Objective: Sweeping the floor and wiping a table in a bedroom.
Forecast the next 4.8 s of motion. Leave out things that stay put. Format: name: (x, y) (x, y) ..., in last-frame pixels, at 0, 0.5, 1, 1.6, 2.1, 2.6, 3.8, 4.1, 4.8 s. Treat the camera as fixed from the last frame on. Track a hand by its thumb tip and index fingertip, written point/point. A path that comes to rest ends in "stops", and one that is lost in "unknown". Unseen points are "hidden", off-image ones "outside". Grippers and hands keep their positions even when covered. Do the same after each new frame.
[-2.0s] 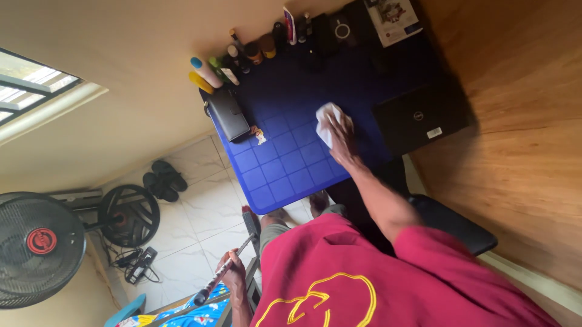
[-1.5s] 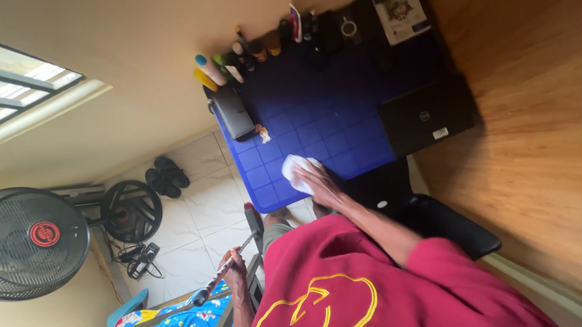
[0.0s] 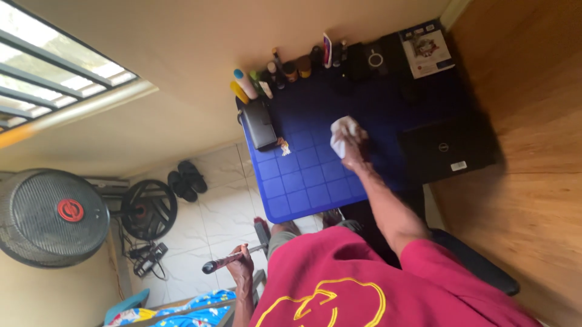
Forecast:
white wiping cloth: (346, 136) (335, 189) (357, 133) (326, 190) (362, 127) (313, 177) (329, 178) (369, 146) (310, 167)
broom with black-and-white patterned handle: (240, 255) (245, 256) (241, 252) (241, 254) (240, 238) (243, 240) (245, 241) (247, 244) (251, 243)
left hand: (244, 243)/(246, 244) (246, 245)/(249, 245) (246, 242)/(249, 242) (243, 243)/(247, 244) (245, 229)/(248, 231) (247, 230)/(251, 230) (249, 232)/(253, 232) (251, 233)/(255, 234) (255, 235)/(259, 235)
right hand: (342, 133)/(343, 128) (348, 205)/(329, 189) (351, 137)/(350, 122) (338, 203)/(322, 187) (358, 142)/(353, 121) (332, 189)/(307, 177) (347, 194)/(322, 182) (379, 164)/(364, 148) (326, 184)/(305, 171)

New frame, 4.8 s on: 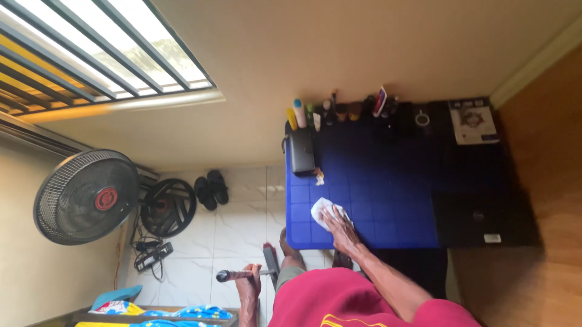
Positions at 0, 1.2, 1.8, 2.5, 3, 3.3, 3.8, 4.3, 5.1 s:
white wiping cloth: (327, 213) (333, 228) (382, 174) (363, 218) (364, 155) (339, 160) (373, 196) (339, 184) (384, 193)
broom with black-and-white patterned handle: (249, 273) (249, 276) (253, 272) (254, 272) (258, 278) (260, 279) (261, 278) (259, 283) (259, 287)
left hand: (255, 266)/(259, 267) (255, 265)/(259, 267) (260, 262)/(262, 264) (261, 262)/(263, 264) (264, 268)/(266, 269) (265, 268)/(267, 269) (269, 267)/(270, 269) (269, 273)/(269, 273) (270, 277)/(270, 277)
right hand: (338, 235)/(322, 216) (346, 245)/(325, 229) (375, 193)/(373, 172) (370, 237)/(361, 214) (363, 174)/(353, 150) (345, 188)/(331, 166) (375, 214)/(367, 191) (345, 207)/(333, 183) (377, 226)/(372, 198)

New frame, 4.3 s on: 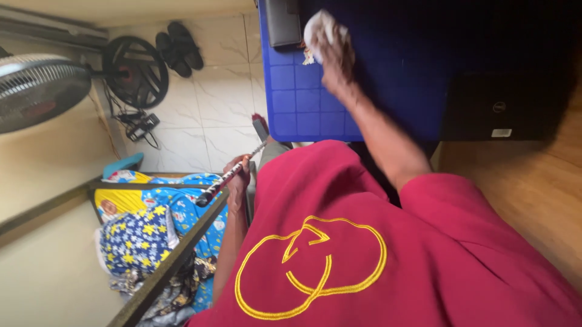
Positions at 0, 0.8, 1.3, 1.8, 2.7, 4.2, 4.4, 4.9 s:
white wiping cloth: (323, 35) (383, 43) (387, 109) (370, 89) (338, 50) (315, 113) (352, 103) (306, 66)
right hand: (331, 69)/(314, 35) (370, 90)/(367, 54) (384, 131)/(380, 107) unknown

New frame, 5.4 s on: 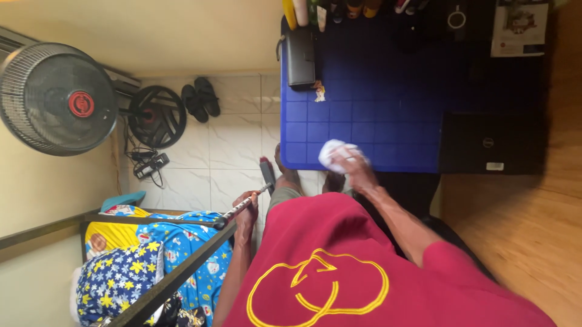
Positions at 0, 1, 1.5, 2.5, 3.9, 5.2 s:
white wiping cloth: (340, 156) (338, 142) (336, 134) (369, 156) (340, 116) (360, 149)
right hand: (350, 169)/(331, 158) (368, 131)/(374, 123) (335, 140)/(333, 123) (358, 163)/(347, 146) (329, 139)/(318, 121) (355, 150)/(361, 133)

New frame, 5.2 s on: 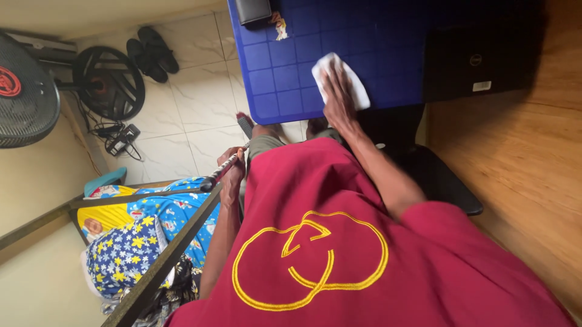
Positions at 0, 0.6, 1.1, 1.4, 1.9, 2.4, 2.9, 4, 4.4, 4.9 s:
white wiping cloth: (339, 83) (410, 56) (363, 65) (342, 27) (334, 73) (321, 69) (308, 87) (303, 131) (314, 50) (253, 200)
broom with black-and-white patterned handle: (233, 159) (226, 160) (227, 160) (226, 158) (219, 150) (231, 150) (257, 161) (263, 167) (257, 181) (276, 177)
left hand: (241, 147)/(244, 147) (234, 147)/(237, 146) (234, 147)/(237, 147) (233, 146)/(237, 146) (227, 140)/(231, 139) (239, 142)/(241, 143) (258, 152)/(263, 155) (268, 166)/(264, 160) (259, 178)/(263, 172) (273, 177)/(276, 174)
right hand: (334, 85)/(339, 63) (391, 65)/(404, 38) (350, 74)/(349, 50) (327, 34)/(325, 12) (331, 96)/(317, 80) (312, 79)/(306, 61) (312, 98)/(290, 83) (312, 123)/(312, 116) (320, 58)/(320, 36) (258, 216)/(238, 201)

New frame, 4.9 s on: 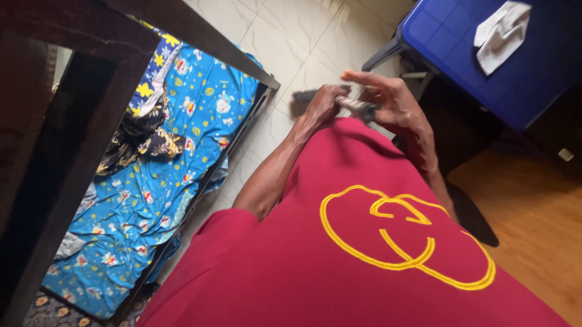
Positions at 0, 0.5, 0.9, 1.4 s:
broom with black-and-white patterned handle: (344, 101) (342, 76) (331, 72) (349, 91)
left hand: (344, 98)/(346, 98) (346, 75)/(350, 72) (331, 77)/(336, 62) (354, 87)/(349, 86)
right hand: (359, 104)/(353, 73) (335, 97)/(339, 98) (329, 91)/(330, 89) (347, 88)/(352, 98)

